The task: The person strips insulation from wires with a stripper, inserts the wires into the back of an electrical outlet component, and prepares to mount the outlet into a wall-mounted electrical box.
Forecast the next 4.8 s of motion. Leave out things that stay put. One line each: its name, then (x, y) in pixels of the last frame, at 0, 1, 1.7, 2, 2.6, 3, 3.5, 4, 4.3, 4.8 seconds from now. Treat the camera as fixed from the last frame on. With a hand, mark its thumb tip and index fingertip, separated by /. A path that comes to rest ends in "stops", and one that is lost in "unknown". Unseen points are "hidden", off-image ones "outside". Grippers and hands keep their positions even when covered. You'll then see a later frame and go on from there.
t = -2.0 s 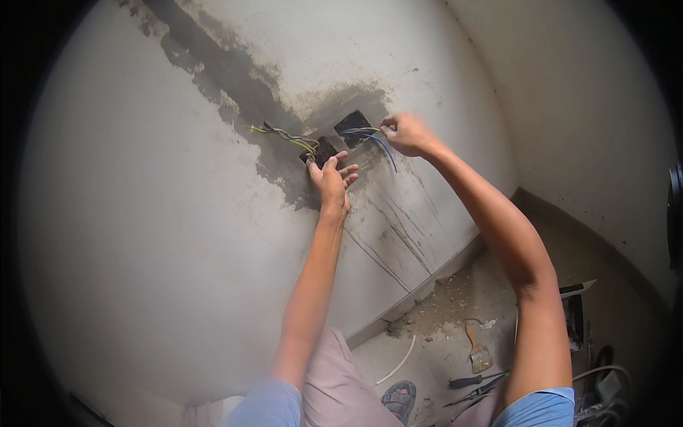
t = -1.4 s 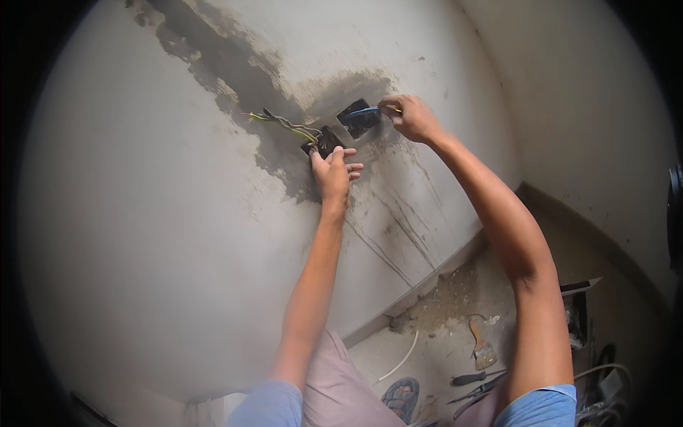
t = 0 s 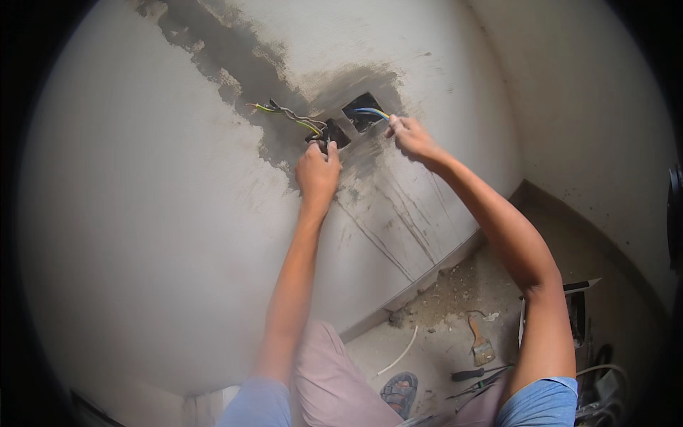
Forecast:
blue and yellow wire bundle: (374, 112) (368, 104) (364, 118) (366, 116) (370, 127) stops
blue and yellow wire bundle: (322, 145) (328, 141) (331, 143) (337, 144) (340, 151) (341, 149) (327, 155) stops
white, grey and yellow-green wire bundle: (288, 114) (288, 114) (288, 114) (288, 114) (288, 114) (288, 114) (297, 119) (289, 144) (323, 123) (309, 133)
left hand: (333, 143)/(322, 147) (333, 146)/(341, 153) (339, 147)/(355, 156) (350, 146)/(365, 156) (356, 205)/(359, 209) (302, 151)/(303, 141) (320, 131)/(314, 127) (302, 141)/(301, 136) (307, 142)/(309, 135) (323, 155)/(341, 156)
right hand: (391, 116)/(389, 139) (373, 95)/(379, 99) (376, 118)/(381, 129) (375, 115)/(380, 130) (417, 117)/(418, 114) (365, 177)/(366, 174) (324, 127)/(309, 119) (348, 150)/(338, 137) (372, 96)/(373, 99) (332, 168)/(338, 173)

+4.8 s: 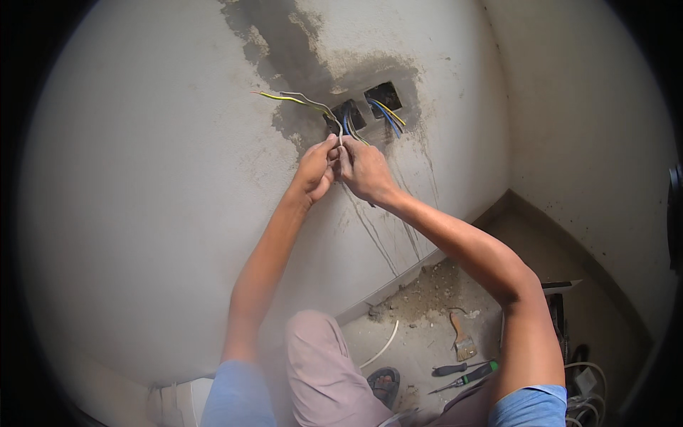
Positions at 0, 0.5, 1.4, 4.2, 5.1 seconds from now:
wire stripper pliers: hidden hidden hidden outside (571, 237)
white, grey and yellow-green wire bundle: (323, 110) (323, 110) (336, 108) hidden (368, 123)
left hand: (332, 134)/(348, 139) (345, 137)/(351, 135) (356, 219)/(351, 216) (350, 154)/(354, 144) (381, 143)/(383, 135)
right hand: (342, 148)/(345, 155) (359, 150)/(363, 156) (413, 144)/(416, 153) outside (542, 274)/(542, 283)

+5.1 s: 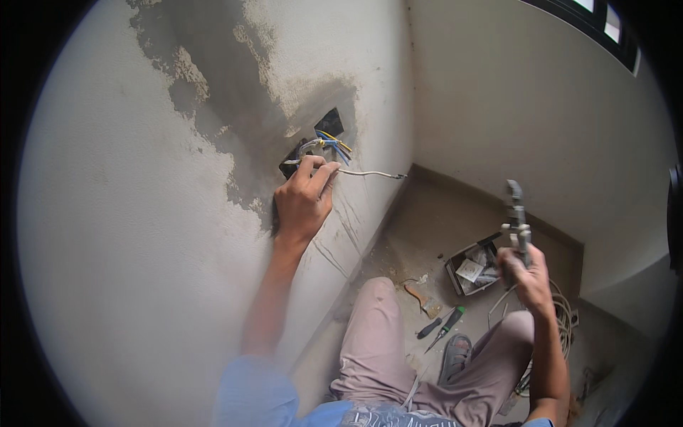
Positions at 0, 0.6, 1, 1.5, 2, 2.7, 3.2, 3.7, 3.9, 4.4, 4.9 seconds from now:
wire stripper pliers: (518, 222) (361, 213) (357, 209) (354, 205) (350, 186) (485, 296) outside outside (511, 384) (401, 127) (376, 185)
white, grey and yellow-green wire bundle: (326, 160) (323, 156) (324, 156) (327, 157) (319, 158) (317, 162) (316, 165) (316, 165) (316, 165) (315, 166) (321, 191)
left hand: (332, 175)/(336, 166) (332, 173)/(337, 162) (329, 174)/(337, 161) (346, 177)/(351, 163) (385, 184)/(383, 185) (454, 310)/(451, 306) (402, 212)/(402, 206) (382, 252)/(383, 250) (296, 216)/(298, 207) (290, 182)/(299, 160) (291, 176)/(290, 169)
right hand: (505, 252)/(504, 256) (353, 234)/(354, 232) (347, 230)/(350, 226) (343, 225)/(355, 209) (329, 227)/(334, 217) (465, 304)/(478, 296) outside outside (507, 387)/(515, 380) (371, 171)/(372, 140) (329, 206)/(347, 191)

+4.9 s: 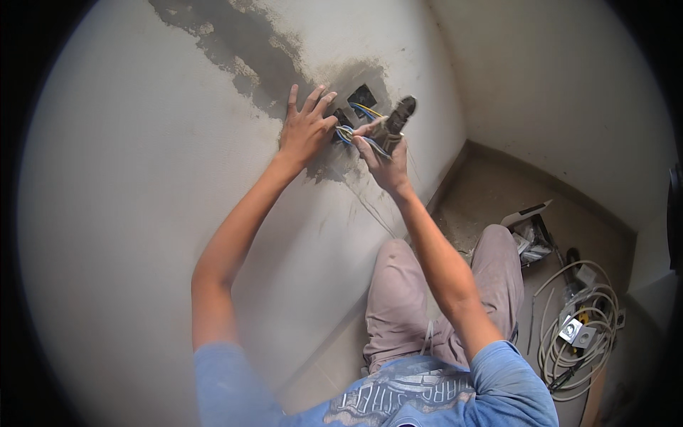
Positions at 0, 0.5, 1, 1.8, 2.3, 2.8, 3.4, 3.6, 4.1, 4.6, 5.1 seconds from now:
wire stripper pliers: (393, 126) (408, 142) (416, 130) (401, 151) (397, 144) (399, 144) (396, 151) (391, 154) (408, 148) (397, 139) (394, 141)
white, grey and yellow-green wire bundle: (351, 135) (370, 128) (381, 117) (376, 115) (374, 114) (374, 115) (376, 118) (377, 121) (376, 115) (374, 116) (370, 118)
left hand: (331, 129)/(330, 124) (353, 125)/(349, 121) (370, 118)/(360, 117) (365, 114)/(354, 112) (365, 113)/(354, 112) (366, 114)/(354, 112) (366, 116)/(354, 114) (364, 118)/(356, 116) (368, 114)/(362, 110) (365, 115)/(360, 111) (362, 115)/(358, 111)
right hand: (354, 140)/(367, 129) (386, 129)/(397, 130) (401, 117)/(394, 123) (396, 167)/(399, 168) (395, 160)/(397, 158) (395, 159)/(397, 155) (387, 159)/(391, 165) (382, 164)/(385, 171) (404, 162)/(408, 160) (391, 151)/(397, 147) (380, 149)/(390, 152)

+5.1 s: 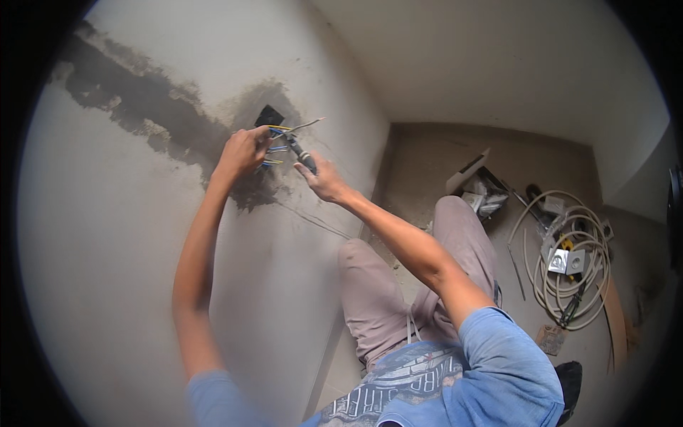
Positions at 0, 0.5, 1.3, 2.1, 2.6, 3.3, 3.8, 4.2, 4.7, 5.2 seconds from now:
wire stripper pliers: (302, 155) (470, 197) (509, 285) (509, 285) (509, 285) (509, 285) (509, 285) (508, 275) (509, 252) (396, 163)
white, grey and yellow-green wire bundle: (277, 141) (269, 151) (261, 152) (261, 152) (261, 152) (261, 152) (261, 152) (261, 152) (261, 152) (286, 145)
left hand: (266, 141)/(263, 138) (259, 165)/(262, 157) (189, 218)/(178, 201) (188, 231)/(172, 215) (196, 222)/(186, 208) (396, 223)/(397, 218) (381, 230)/(381, 223) (371, 251)/(369, 236) (302, 224)/(302, 221) (277, 148)/(277, 142)
right hand: (292, 167)/(304, 166) (460, 200)/(465, 198) (454, 160)/(455, 158) (467, 157)/(467, 150) (449, 149)/(451, 145) (548, 414)/(542, 414) (541, 393)/(546, 392) (511, 291)/(519, 284) (512, 254)/(510, 257) (393, 181)/(396, 189)

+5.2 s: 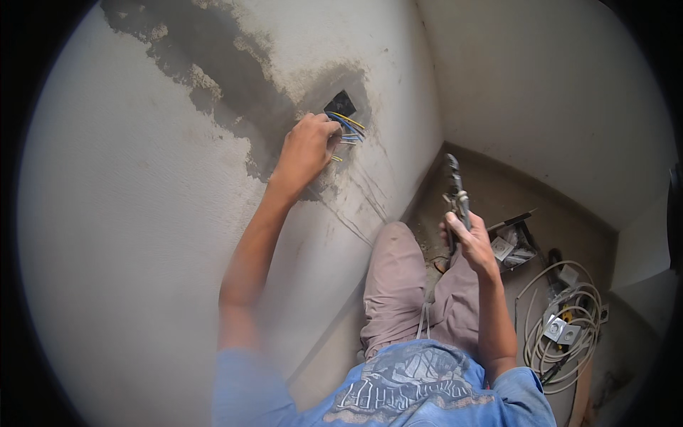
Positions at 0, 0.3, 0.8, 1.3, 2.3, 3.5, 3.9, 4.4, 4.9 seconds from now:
wire stripper pliers: (457, 196) (405, 181) (413, 187) (411, 188) (400, 181) (416, 203) (413, 201) (382, 165) (407, 206)
white, grey and yellow-green wire bundle: (346, 138) (341, 140) (337, 140) (338, 139) (326, 137) (330, 140) (328, 141) (332, 134) (330, 134)
left hand: (336, 138)/(338, 132) (329, 140)/(331, 134) (330, 146)/(335, 132) (333, 134)/(323, 130) (338, 148)/(338, 143) (346, 150)/(344, 144) (343, 153)/(344, 144) (342, 145)/(342, 139) (342, 144)/(342, 139)
right hand: (449, 214)/(447, 222) (401, 191)/(396, 200) (409, 193)/(404, 196) (409, 197)/(406, 201) (394, 188)/(397, 201) (415, 216)/(414, 215) (409, 211)/(407, 206) (380, 171)/(375, 177) (403, 205)/(392, 203)

